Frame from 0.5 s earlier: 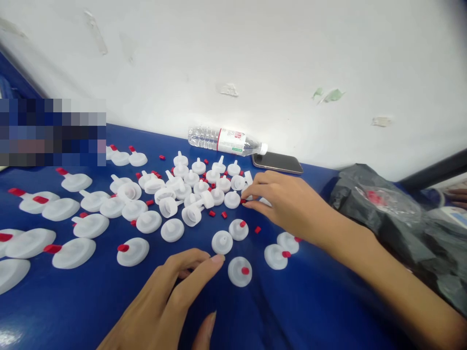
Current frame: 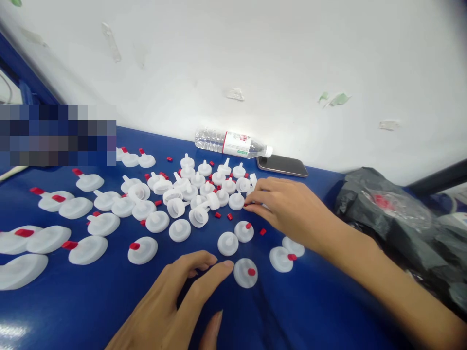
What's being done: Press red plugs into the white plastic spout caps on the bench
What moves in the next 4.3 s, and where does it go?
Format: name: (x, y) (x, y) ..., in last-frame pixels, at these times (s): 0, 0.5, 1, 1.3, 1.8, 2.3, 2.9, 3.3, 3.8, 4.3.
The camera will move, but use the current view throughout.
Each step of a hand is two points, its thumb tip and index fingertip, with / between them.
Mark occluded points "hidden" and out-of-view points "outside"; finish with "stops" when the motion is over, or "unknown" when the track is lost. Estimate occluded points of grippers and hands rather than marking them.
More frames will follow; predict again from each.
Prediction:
white spout cap: (180, 229) (179, 230) (203, 256) (208, 260) (210, 262) (206, 261) (272, 195) (256, 213) (252, 215) (252, 215)
small red plug: hidden hidden hidden hidden hidden hidden (281, 181) (269, 195) (258, 208) (258, 208)
right hand: (250, 206)/(249, 204) (260, 192)/(257, 193) (231, 239)/(218, 248) (219, 259)/(211, 265) (218, 255)/(212, 264) (215, 258)/(213, 268) (285, 186)/(276, 185) (264, 205)/(256, 205) (270, 216)/(267, 219) unknown

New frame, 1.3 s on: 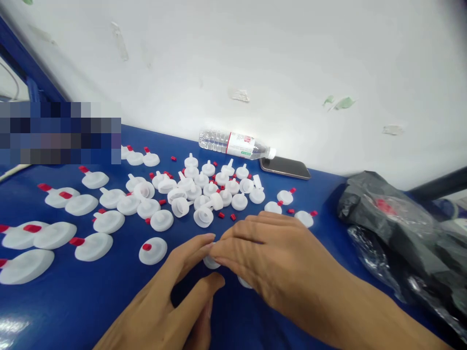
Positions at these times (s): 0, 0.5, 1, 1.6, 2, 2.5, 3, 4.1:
white spout cap: (212, 260) (213, 261) (210, 261) (278, 197) (261, 214) (256, 216) stops
small red plug: hidden hidden hidden (288, 183) (274, 197) (263, 210) stops
white spout cap: (204, 216) (204, 216) (204, 216) (204, 216) (204, 216) (204, 216) (204, 216) (217, 232)
left hand: (190, 292)/(220, 274) (192, 295)/(222, 275) (196, 288)/(224, 268) (194, 283)/(220, 274) (195, 286)/(222, 280) (197, 286)/(222, 280) (193, 274)/(220, 258) (200, 278)/(228, 239)
right hand: (224, 259)/(216, 265) (223, 255)/(217, 263) (220, 258)/(218, 268) (291, 188)/(282, 187) (268, 206)/(260, 206) (274, 218)/(270, 221) unknown

